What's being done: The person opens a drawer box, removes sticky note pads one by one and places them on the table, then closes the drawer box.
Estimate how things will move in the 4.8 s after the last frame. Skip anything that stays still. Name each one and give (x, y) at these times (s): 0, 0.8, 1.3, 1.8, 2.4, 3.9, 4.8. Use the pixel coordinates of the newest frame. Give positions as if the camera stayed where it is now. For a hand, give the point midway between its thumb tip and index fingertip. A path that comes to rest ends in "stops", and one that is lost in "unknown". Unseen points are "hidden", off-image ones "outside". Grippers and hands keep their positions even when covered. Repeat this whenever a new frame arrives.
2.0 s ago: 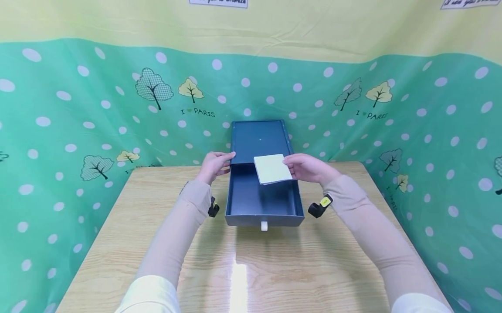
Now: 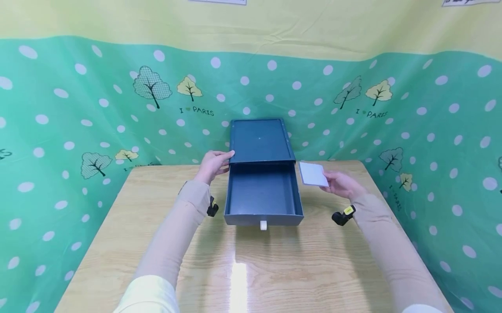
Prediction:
pale blue sticky note pad: (313, 175) (315, 186) (311, 189) (313, 196) (312, 197) (315, 196) (313, 200)
right hand: (318, 173) (318, 186) (316, 192) (322, 199) (321, 198) (324, 200) (316, 179)

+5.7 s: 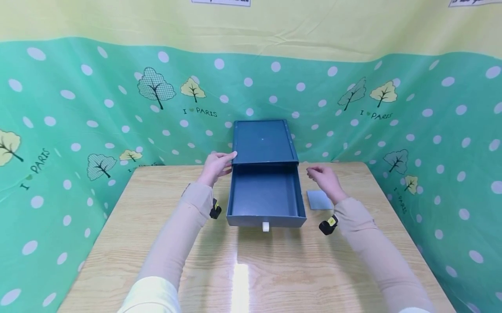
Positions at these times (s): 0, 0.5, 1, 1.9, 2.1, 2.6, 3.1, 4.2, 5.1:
right hand: (307, 169) (299, 167) (296, 169) (292, 174) (292, 175) (289, 177) (278, 190) (256, 256) (258, 247)

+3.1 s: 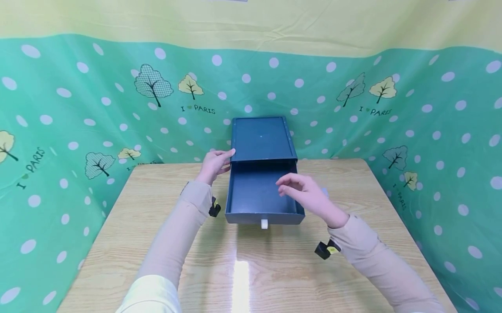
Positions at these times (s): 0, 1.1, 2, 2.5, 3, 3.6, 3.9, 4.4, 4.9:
right hand: (277, 187) (254, 253) (257, 244) (257, 237) (256, 235) (260, 225) (260, 224) (259, 222) (259, 217)

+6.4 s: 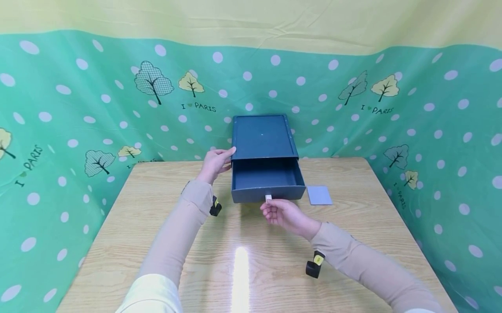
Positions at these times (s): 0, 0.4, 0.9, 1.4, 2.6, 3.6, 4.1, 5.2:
dark blue drawer with white pull tab: (267, 182) (267, 179) (267, 177) (266, 174) (265, 172) (264, 168) stops
right hand: (262, 206) (262, 202) (261, 196) (260, 191) (258, 183) (258, 177) stops

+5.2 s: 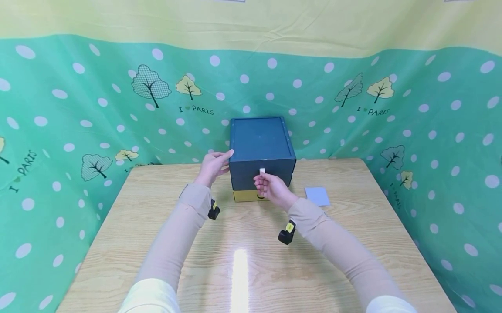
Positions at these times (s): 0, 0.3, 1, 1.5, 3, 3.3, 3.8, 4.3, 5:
dark blue drawer with black loop handle: (251, 184) (251, 184) (251, 184) (251, 184) (251, 184) (251, 184) (251, 184) (251, 184) (267, 188)
right hand: (256, 176) (255, 176) (262, 181) (265, 186) (264, 192) (263, 190) stops

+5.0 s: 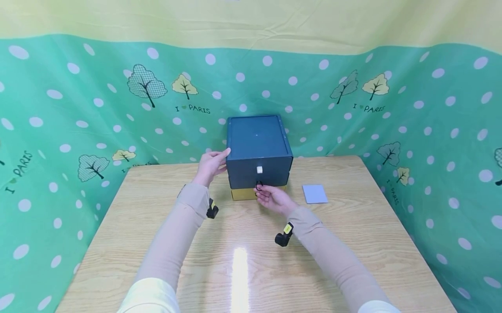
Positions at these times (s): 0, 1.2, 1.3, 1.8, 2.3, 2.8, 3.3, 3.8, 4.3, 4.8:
dark blue drawer with black loop handle: (259, 181) (259, 182) (259, 182) (259, 183) (259, 185) (259, 188) stops
right hand: (257, 187) (256, 190) (256, 190) (255, 192) (255, 197) (255, 201) (254, 204) (254, 204) stops

